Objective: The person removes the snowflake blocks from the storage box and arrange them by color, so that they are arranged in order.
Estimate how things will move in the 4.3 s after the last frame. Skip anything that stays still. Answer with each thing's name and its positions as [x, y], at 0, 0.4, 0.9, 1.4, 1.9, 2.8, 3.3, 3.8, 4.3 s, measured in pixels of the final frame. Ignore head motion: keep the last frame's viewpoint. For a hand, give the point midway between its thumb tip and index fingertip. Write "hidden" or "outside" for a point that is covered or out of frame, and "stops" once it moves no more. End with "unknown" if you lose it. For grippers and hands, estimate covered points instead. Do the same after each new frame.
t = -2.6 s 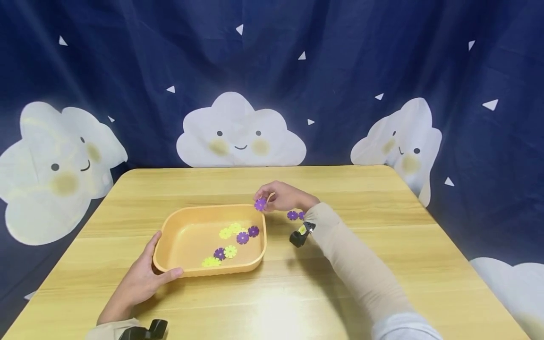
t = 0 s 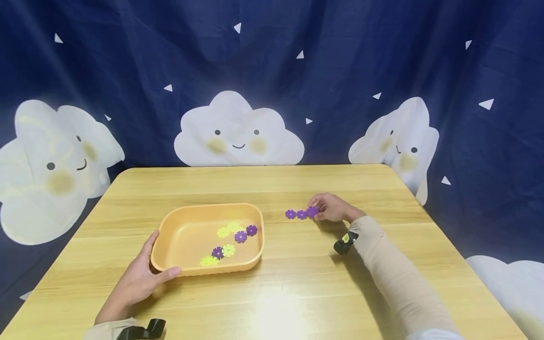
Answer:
right hand: [311, 215] [312, 216] [311, 218] [307, 216] [298, 209] [276, 211] [261, 211] [245, 217] [229, 230]

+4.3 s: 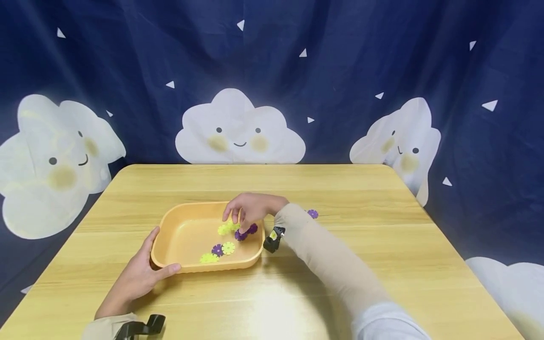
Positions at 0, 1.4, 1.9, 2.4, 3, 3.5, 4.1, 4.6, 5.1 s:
purple snowflake block: [218, 249] [218, 249] [216, 249] [212, 243] [209, 236] [212, 225] [229, 213] [248, 204] [267, 201]
right hand: [230, 228] [216, 250] [214, 251] [210, 246] [208, 236] [209, 227] [226, 215] [245, 207] [266, 204]

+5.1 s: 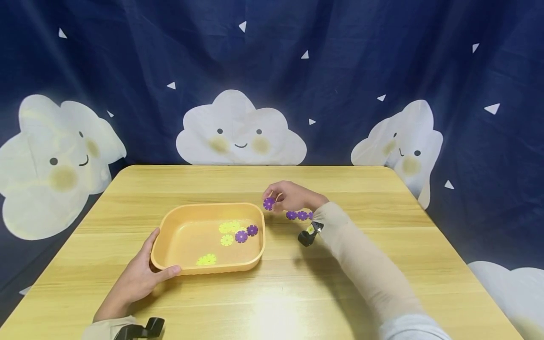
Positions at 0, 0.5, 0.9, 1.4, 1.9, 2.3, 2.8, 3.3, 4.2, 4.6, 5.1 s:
purple snowflake block: [269, 203] [285, 204] [296, 206] [308, 208] [318, 209] [323, 212] [325, 215] stops
right hand: [268, 205] [284, 206] [295, 209] [307, 211] [318, 213] [322, 215] [324, 218] [323, 219] [320, 214] [309, 209] [292, 207]

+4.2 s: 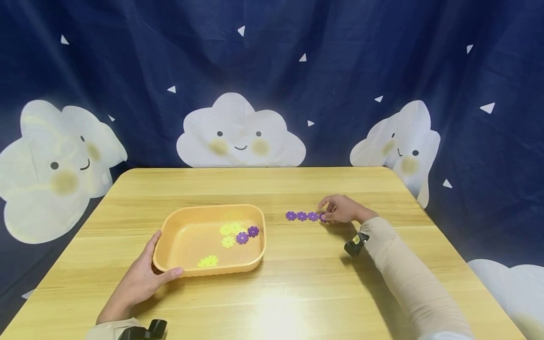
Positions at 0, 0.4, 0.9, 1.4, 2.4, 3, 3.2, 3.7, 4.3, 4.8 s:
purple snowflake block: [242, 238] [242, 238] [242, 238] [242, 238] [242, 238] [242, 238] [241, 241] [228, 243] stops
yellow snowflake block: [228, 242] [228, 242] [228, 242] [228, 242] [228, 242] [228, 242] [228, 242] [215, 242] stops
right hand: [320, 215] [309, 210] [292, 208] [273, 207] [237, 219] [230, 234] [225, 237] [218, 241] [224, 241] [223, 245]

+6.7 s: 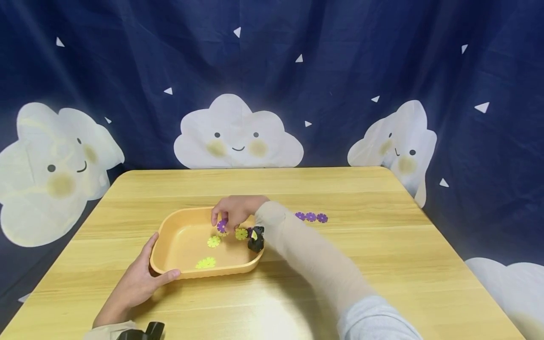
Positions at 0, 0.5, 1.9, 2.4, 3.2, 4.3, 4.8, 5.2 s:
purple snowflake block: [223, 226] [229, 218] [271, 200] [287, 201] [313, 207] [332, 213] stops
right hand: [219, 230] [226, 221] [267, 205] [284, 204] [310, 210] [331, 216] stops

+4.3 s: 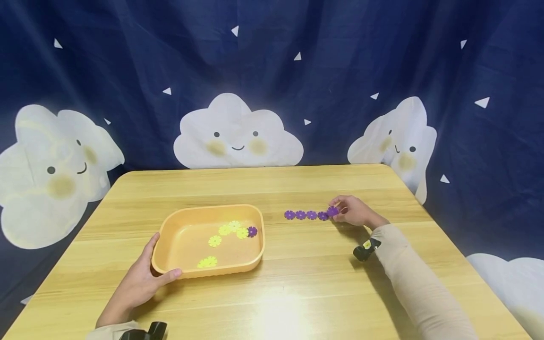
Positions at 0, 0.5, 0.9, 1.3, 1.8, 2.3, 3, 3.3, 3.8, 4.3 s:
right hand: [332, 214] [332, 217] [332, 218] [333, 218] [327, 213] [306, 208] [278, 206] [267, 207] [249, 212] [235, 221]

